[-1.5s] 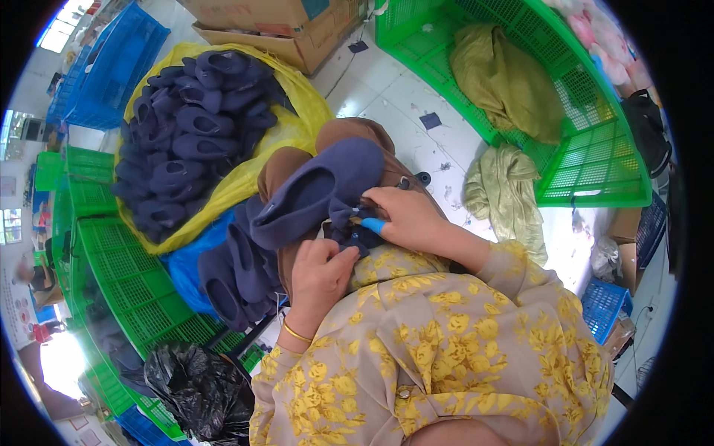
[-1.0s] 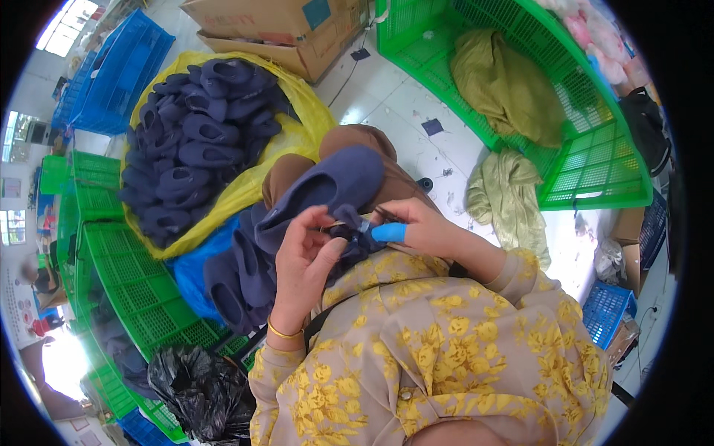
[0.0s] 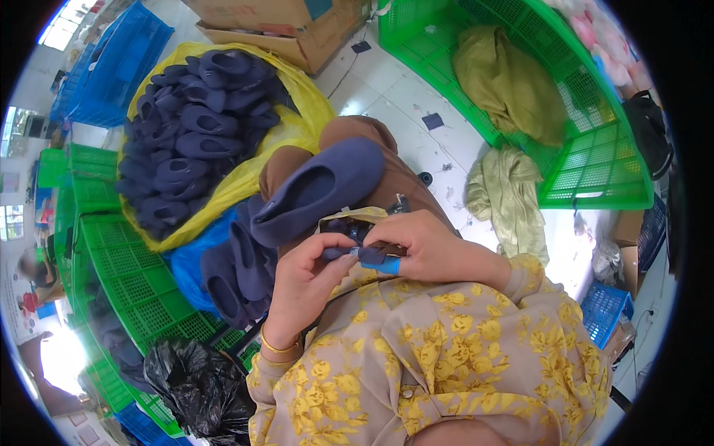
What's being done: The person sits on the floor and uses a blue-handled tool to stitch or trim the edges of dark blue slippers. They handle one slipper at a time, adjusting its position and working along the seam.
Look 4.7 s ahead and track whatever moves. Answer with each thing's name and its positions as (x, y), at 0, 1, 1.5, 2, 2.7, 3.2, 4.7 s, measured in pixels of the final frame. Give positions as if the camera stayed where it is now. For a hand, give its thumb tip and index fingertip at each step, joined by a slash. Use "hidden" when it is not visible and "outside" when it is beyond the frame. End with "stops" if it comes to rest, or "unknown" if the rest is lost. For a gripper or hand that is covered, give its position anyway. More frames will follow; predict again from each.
small navy fabric bow: (357, 255) (363, 277) (366, 282) (368, 283) (369, 288) (375, 286) (334, 232)
black thread snips: (396, 223) (414, 251) (409, 251) (408, 255) (407, 258) (404, 259) hidden
left hand: (350, 262)/(349, 246) (358, 284)/(357, 272) (363, 286)/(363, 274) (365, 287)/(364, 274) (368, 292)/(366, 282) (373, 288)/(371, 277) (332, 236)/(335, 231)
right hand: (369, 265)/(370, 248) (417, 275)/(385, 269) (416, 276)/(382, 275) (416, 276)/(375, 274) (416, 278)/(378, 280) (395, 288)/(379, 269) unknown

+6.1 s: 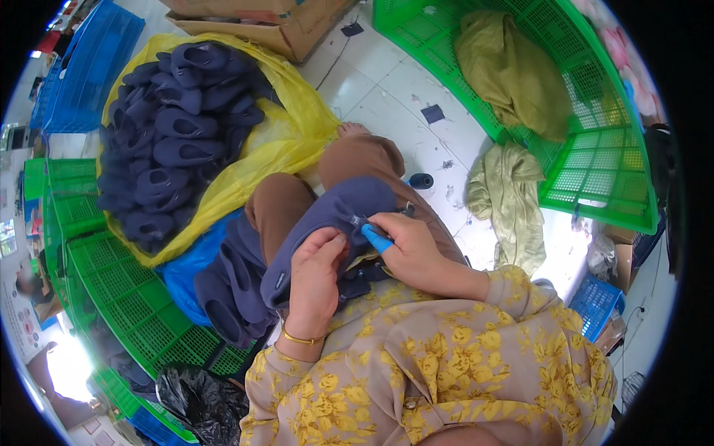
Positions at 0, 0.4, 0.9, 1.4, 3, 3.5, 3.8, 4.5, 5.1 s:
dark blue slipper: (319, 226) (322, 222) (325, 221) (326, 222) (323, 224) (311, 233) (305, 236) (303, 251) (302, 251)
small navy fabric bow: (355, 221) (352, 222) (349, 230) (347, 232) (344, 237) (338, 237) (323, 250) (321, 266) (328, 265)
black thread snips: (393, 221) (388, 223) (395, 227) (392, 233) (378, 236) (375, 217) hidden hidden (374, 257)
sewing needle with dark thread: hidden hidden (357, 229) (355, 231) hidden hidden hidden hidden (336, 262)
left hand: (340, 237)/(344, 232) (340, 229)/(341, 232) (341, 227)/(337, 242) (337, 232)/(337, 240) (338, 241)/(344, 227) (345, 243)/(346, 239) (317, 248)/(323, 238) (318, 265)/(323, 253) (324, 266)/(331, 249)
right hand: (373, 235)/(368, 226) (374, 238)/(366, 229) (374, 241)/(372, 227) (375, 245)/(365, 233) (367, 243)/(360, 221) (363, 217)/(355, 204) (524, 74)/(502, 65) unknown

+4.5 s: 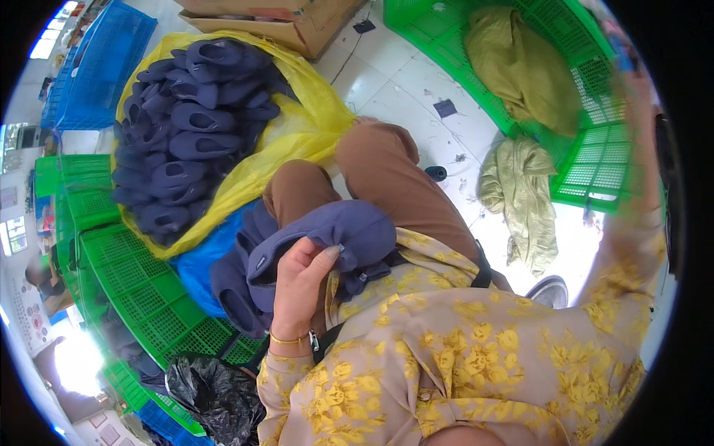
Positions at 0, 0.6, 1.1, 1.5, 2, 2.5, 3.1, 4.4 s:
dark blue slipper: (320, 234) (319, 234) (321, 233) (320, 232) (321, 232) (320, 236) (317, 236) (306, 240)
small navy fabric bow: (338, 249) (345, 248) (347, 247) (351, 245) (359, 242) (365, 240) (369, 238) (354, 241)
black thread snips: hidden (391, 239) (388, 238) (383, 244) (387, 244) (386, 237) (393, 220) (369, 215)
left hand: (335, 248)/(340, 236) (341, 249)/(348, 233) (342, 250)/(348, 233) (348, 247)/(348, 241) (355, 245)/(346, 246) (360, 250)/(353, 247) (349, 244)/(352, 241) (353, 237)/(359, 233)

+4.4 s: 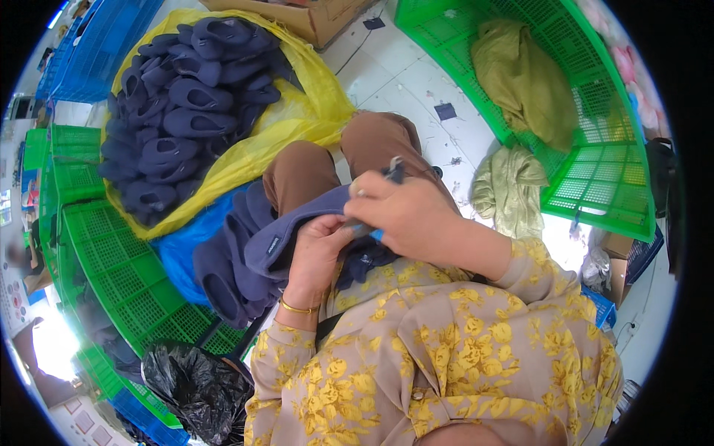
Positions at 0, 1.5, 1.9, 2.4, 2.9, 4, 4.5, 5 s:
dark blue slipper: (307, 223) (307, 190) (343, 182) (341, 183) (348, 184) (355, 196) stops
small navy fabric bow: (357, 229) hidden (357, 223) (355, 210) (354, 219) (346, 258) stops
black thread snips: (377, 201) hidden hidden (374, 187) (388, 203) (432, 186) (417, 208) (403, 227)
left hand: (356, 224)/(362, 220) (333, 232)/(316, 221) (354, 231)/(350, 205) (312, 296)/(307, 278) (388, 264)/(385, 260) (333, 275)/(340, 259) (338, 268)/(346, 255) (338, 276)/(342, 262)
right hand: (376, 218)/(360, 207) (634, 88)/(631, 75) (400, 204)/(382, 182) (363, 216)/(361, 195) (357, 230)/(363, 205) (405, 199)/(397, 195) (608, 110)/(604, 100) (534, 99)/(526, 81)

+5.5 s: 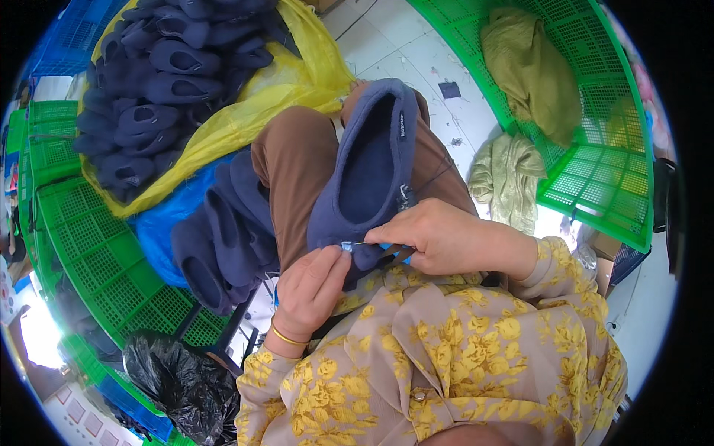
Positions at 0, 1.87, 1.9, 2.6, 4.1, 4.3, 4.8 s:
black thread snips: (402, 231) (394, 231) (395, 231) (393, 227) (407, 189) (403, 224) (397, 225)
left hand: (337, 272)/(342, 255) (335, 259)/(343, 250) (336, 258)/(344, 250) (339, 252)/(341, 244) (338, 251)/(343, 238) stops
right hand: (410, 253)/(367, 238) (396, 251)/(360, 237) (396, 251)/(361, 237) (389, 247)/(363, 234) (376, 216)/(374, 208) (379, 236)/(378, 231) (377, 240)/(377, 236)

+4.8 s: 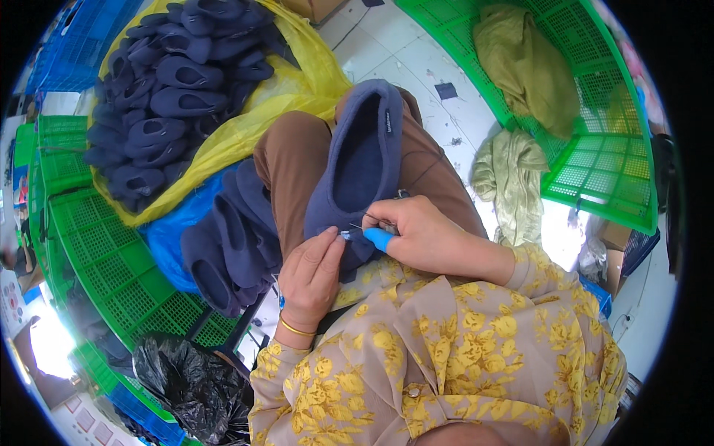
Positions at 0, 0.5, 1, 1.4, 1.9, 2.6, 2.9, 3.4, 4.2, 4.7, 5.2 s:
black thread snips: (392, 219) (377, 213) (368, 218) (369, 220) (358, 212) (421, 117) (385, 226) (376, 231) (364, 228) (367, 233) (360, 227)
right hand: (372, 233)/(373, 230) (367, 227)/(363, 224) (363, 229)/(356, 222) (370, 229)/(355, 212) (363, 224)/(344, 216) (363, 169)/(353, 159) (393, 241)/(366, 234) (381, 248)/(374, 239) (370, 243)/(364, 230) (378, 246)/(361, 228) (367, 238)/(352, 220)

